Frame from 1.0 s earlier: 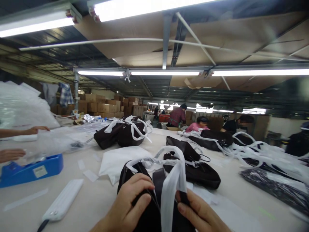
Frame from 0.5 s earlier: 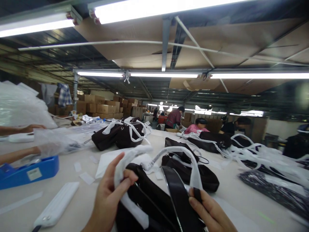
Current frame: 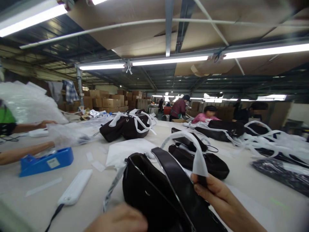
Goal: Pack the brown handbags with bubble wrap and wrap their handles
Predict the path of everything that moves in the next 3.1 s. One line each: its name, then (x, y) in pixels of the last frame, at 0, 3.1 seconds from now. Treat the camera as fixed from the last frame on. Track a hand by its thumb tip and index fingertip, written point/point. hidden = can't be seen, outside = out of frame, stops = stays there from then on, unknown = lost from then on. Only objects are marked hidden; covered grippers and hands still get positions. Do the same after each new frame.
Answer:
left hand: (140, 229)/(147, 200) outside
right hand: (193, 186)/(189, 184) (277, 198)/(263, 219)

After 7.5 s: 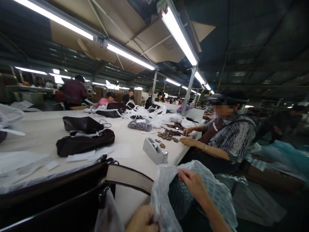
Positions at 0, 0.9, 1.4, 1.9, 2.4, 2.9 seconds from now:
bubble wrap sheet: (191, 197) (29, 182) (26, 191) (16, 194) (9, 195) (12, 197)
left hand: (171, 231)/outside outside outside/(25, 126) (15, 134)/outside outside outside
right hand: (180, 172)/(180, 172) (113, 132)/(117, 138) (85, 131)/(90, 138) (104, 159)/(107, 155) (100, 147)/(108, 148) (100, 144)/(105, 152)

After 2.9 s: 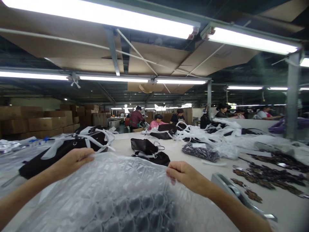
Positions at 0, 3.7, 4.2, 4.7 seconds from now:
bubble wrap sheet: (123, 197) (135, 138) (130, 138) (113, 135)
left hand: (95, 158)/(91, 163) (40, 134)/(52, 128) (92, 129)/(94, 124) (127, 139)/(127, 132)
right hand: (166, 171)/(172, 180) (186, 123)/(183, 125) (155, 122)/(157, 126) (120, 131)/(126, 128)

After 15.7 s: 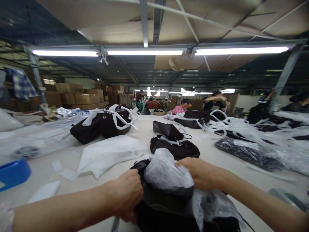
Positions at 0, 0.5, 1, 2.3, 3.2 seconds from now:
dark brown handbag with white-wrapped handles: (174, 208) (178, 207) (173, 204) (174, 210) (181, 209)
bubble wrap sheet: (167, 173) (161, 175) (158, 180) (174, 193) (198, 200)
left hand: (134, 226)/(127, 200) (143, 210)/(139, 201) (159, 197)/(157, 195) (150, 176)/(154, 181) (190, 206)/(194, 191)
right hand: (179, 179)/(176, 183) (183, 176)/(177, 176) (168, 196)/(153, 183) (211, 208)/(197, 198) (246, 196)/(233, 200)

